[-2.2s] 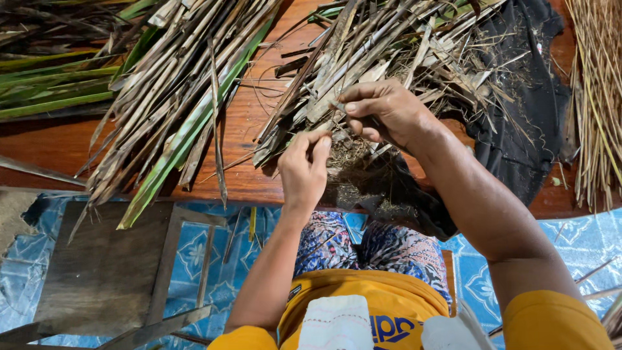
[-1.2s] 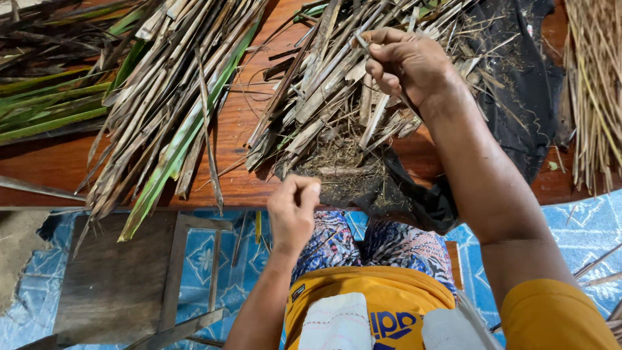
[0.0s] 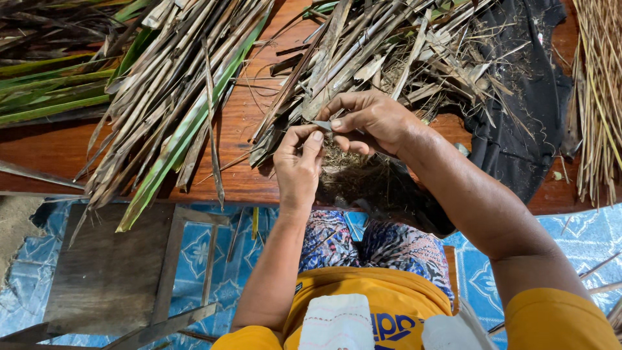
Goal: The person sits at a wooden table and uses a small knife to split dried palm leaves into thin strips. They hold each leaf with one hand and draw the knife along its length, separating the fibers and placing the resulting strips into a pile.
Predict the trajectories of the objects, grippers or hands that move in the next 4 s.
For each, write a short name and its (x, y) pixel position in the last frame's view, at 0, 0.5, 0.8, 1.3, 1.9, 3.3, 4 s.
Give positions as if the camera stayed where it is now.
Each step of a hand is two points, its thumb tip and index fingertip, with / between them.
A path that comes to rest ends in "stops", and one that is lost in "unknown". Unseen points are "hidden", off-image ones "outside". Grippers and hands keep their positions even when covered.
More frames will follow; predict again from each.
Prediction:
small knife: (352, 135) (354, 128) (368, 111) (382, 96) (412, 63) (384, 84) (353, 137)
thin dried palm leaf strip: (324, 136) (330, 131) (341, 127) (348, 131) (358, 121) (337, 131) (317, 151)
left hand: (319, 133)/(324, 130) (325, 135)/(330, 134) (332, 148)/(337, 147) (335, 176)/(339, 176) (319, 204)/(323, 205) (315, 184)/(322, 184) (304, 164)/(313, 161)
right hand: (336, 127)/(321, 120) (340, 117)/(330, 110) (353, 98)/(343, 90) (362, 87)/(359, 77) (402, 35)/(394, 23) (370, 64)/(358, 67) (330, 125)/(311, 116)

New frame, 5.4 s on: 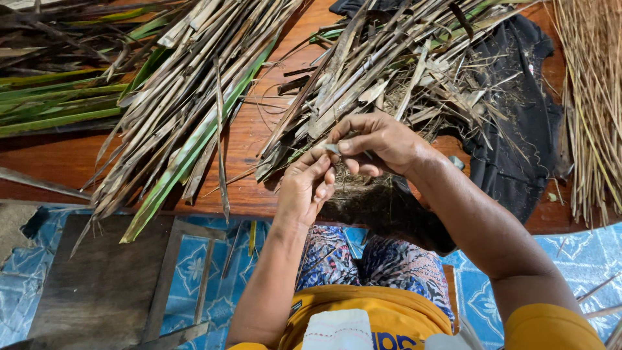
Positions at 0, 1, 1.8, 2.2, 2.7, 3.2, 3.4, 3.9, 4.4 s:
small knife: (360, 158) (373, 137) (367, 135) (366, 137) (372, 133) (372, 133) (372, 132) (372, 133) (394, 120)
thin dried palm leaf strip: (330, 158) (337, 127) (339, 128) (339, 128) (343, 127) (343, 127) (344, 127) (345, 129) (345, 140)
left hand: (328, 156)/(334, 155) (333, 122)/(336, 120) (332, 124)/(336, 122) (335, 124)/(334, 120) (341, 127)/(336, 124) (339, 129)/(337, 126) (340, 130)/(339, 126) (341, 137)/(342, 133) (341, 148)/(340, 145)
right hand: (342, 149)/(328, 143) (351, 118)/(343, 103) (351, 122)/(342, 108) (350, 122)/(338, 109) (357, 116)/(348, 105) (357, 118)/(347, 108) (358, 115)/(349, 106) (356, 118)/(348, 108) (374, 90)/(356, 80)

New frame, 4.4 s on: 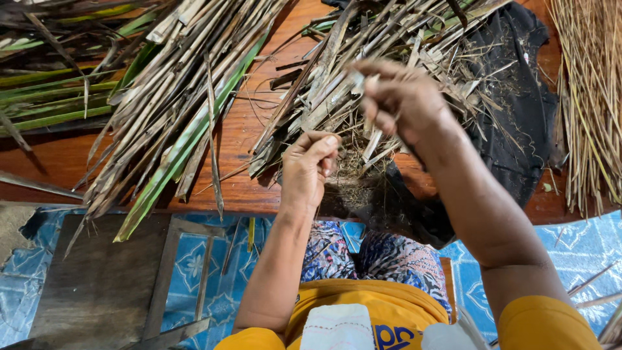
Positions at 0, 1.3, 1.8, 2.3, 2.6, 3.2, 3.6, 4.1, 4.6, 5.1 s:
small knife: (387, 114) (354, 140) (351, 142) (393, 95) (356, 140) (346, 147) (362, 116) (347, 146) (344, 149) (372, 108)
thin dried palm leaf strip: (338, 134) (317, 138) (320, 138) (333, 119) (307, 136) (301, 133) (322, 127) (320, 141) (318, 145) (332, 129)
left hand: (335, 143)/(333, 139) (311, 142)/(311, 139) (316, 141)/(316, 139) (312, 150)/(311, 153) (297, 141)/(299, 140) (293, 135)/(294, 139) (315, 144)/(313, 149) (318, 145)/(317, 149) (317, 145)/(314, 152) (317, 158)/(315, 156)
right hand: (367, 83)/(348, 73) (339, 126)/(320, 119) (331, 130)/(316, 126) (380, 65)/(365, 62) (342, 125)/(322, 117) (328, 133)/(309, 121) (347, 96)/(338, 91) (326, 130)/(314, 130) (327, 137)/(311, 136) (355, 94)/(346, 94)

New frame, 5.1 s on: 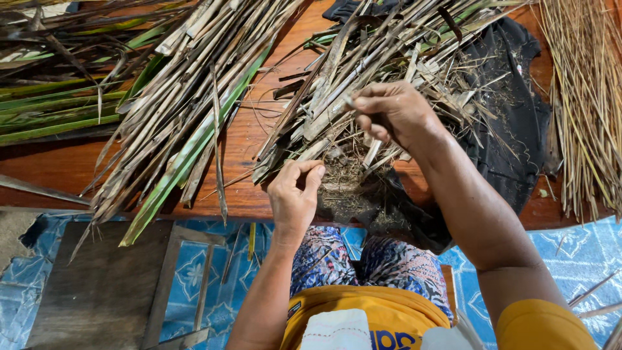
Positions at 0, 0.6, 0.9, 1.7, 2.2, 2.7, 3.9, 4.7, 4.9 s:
small knife: (375, 119) (358, 145) (367, 139) (436, 91) (391, 122) (364, 138) (361, 147) (372, 134) (368, 131)
thin dried palm leaf strip: (336, 138) (327, 155) (323, 158) (327, 130) (239, 166) (326, 76) (339, 98) (346, 101) (343, 104)
left hand: (322, 166)/(320, 165) (319, 167)/(322, 169) (313, 172)/(320, 169) (244, 206)/(250, 213) (11, 184)/(20, 172) (266, 110)/(268, 110) (316, 139)/(312, 124) (323, 128)/(328, 117) (324, 133)/(328, 130)
right hand: (359, 105)/(351, 105) (334, 133)/(330, 138) (345, 132)/(331, 122) (431, 46)/(421, 47) (372, 92)/(363, 95) (344, 120)/(336, 120) (334, 127)/(326, 117) (353, 116)/(334, 92) (350, 116)/(341, 106)

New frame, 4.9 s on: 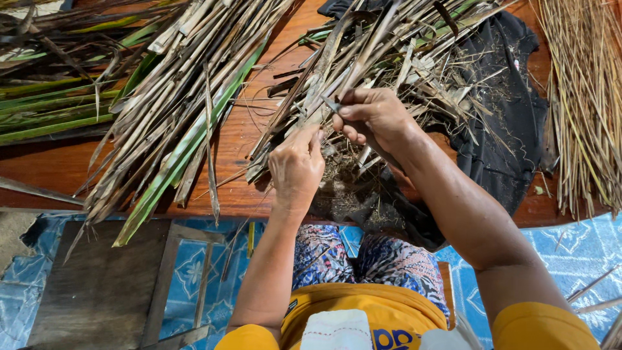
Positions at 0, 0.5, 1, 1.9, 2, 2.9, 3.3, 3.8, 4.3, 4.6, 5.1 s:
small knife: (362, 129) (397, 105) (393, 95) (360, 111) (380, 97) (331, 139) (386, 104) (330, 152) (371, 112) (411, 103) (334, 150)
thin dried palm leaf strip: (335, 102) (325, 130) (298, 139) (305, 138) (307, 136) (298, 141) (307, 144) (294, 140) (306, 139) (310, 138) (296, 142)
left hand: (316, 131)/(321, 128) (302, 152)/(307, 148) (290, 142)/(293, 139) (304, 145)/(304, 142) (303, 145)/(304, 143) (297, 144)/(298, 142) (309, 146)/(310, 148) (293, 142)/(294, 138) (300, 147)/(303, 142) (295, 145)/(298, 145) (294, 146)/(296, 145)
right hand: (343, 114)/(334, 103) (388, 76)/(380, 73) (387, 69)/(377, 58) (344, 95)/(336, 84) (364, 75)/(356, 64) (315, 129)/(306, 125) (366, 63)/(361, 58) (311, 141)/(294, 132) (354, 82)/(348, 83) (402, 49)/(391, 46) (311, 135)/(301, 130)

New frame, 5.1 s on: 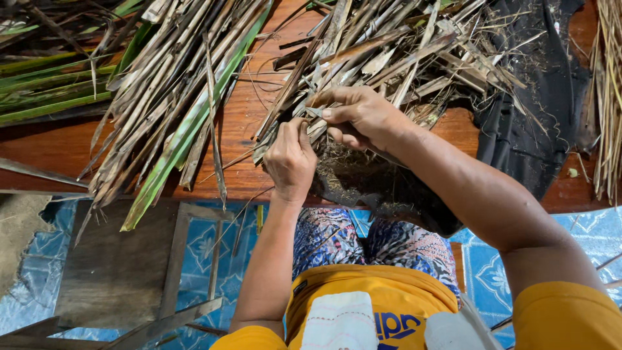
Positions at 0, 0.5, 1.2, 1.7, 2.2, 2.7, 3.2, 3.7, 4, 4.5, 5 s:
small knife: (348, 129) (357, 113) (402, 88) (352, 139) (358, 120) (353, 134) (382, 91) (359, 122) (371, 107) (359, 124) (364, 119)
thin dried palm leaf strip: (307, 121) (313, 120) (328, 132) (306, 141) (321, 133) (322, 122) (332, 130) (328, 128) (333, 130) (313, 128) (328, 134)
left hand: (305, 125)/(306, 124) (311, 126)/(312, 124) (312, 161)/(317, 164) (298, 152)/(307, 148) (312, 149)/(321, 146) (318, 132)/(324, 133) (318, 170)/(324, 169) (328, 141)/(327, 139) (329, 150)/(334, 147) (314, 140)/(315, 138) (326, 142)/(330, 140)
right hand: (324, 113)/(312, 108) (337, 96)/(330, 93) (381, 43)/(373, 39) (329, 127)/(312, 124) (341, 107)/(326, 104) (336, 121)/(319, 120) (359, 74)/(348, 69) (341, 110)/(321, 110) (348, 94)/(338, 95) (342, 115)/(327, 117) (346, 106)/(331, 105)

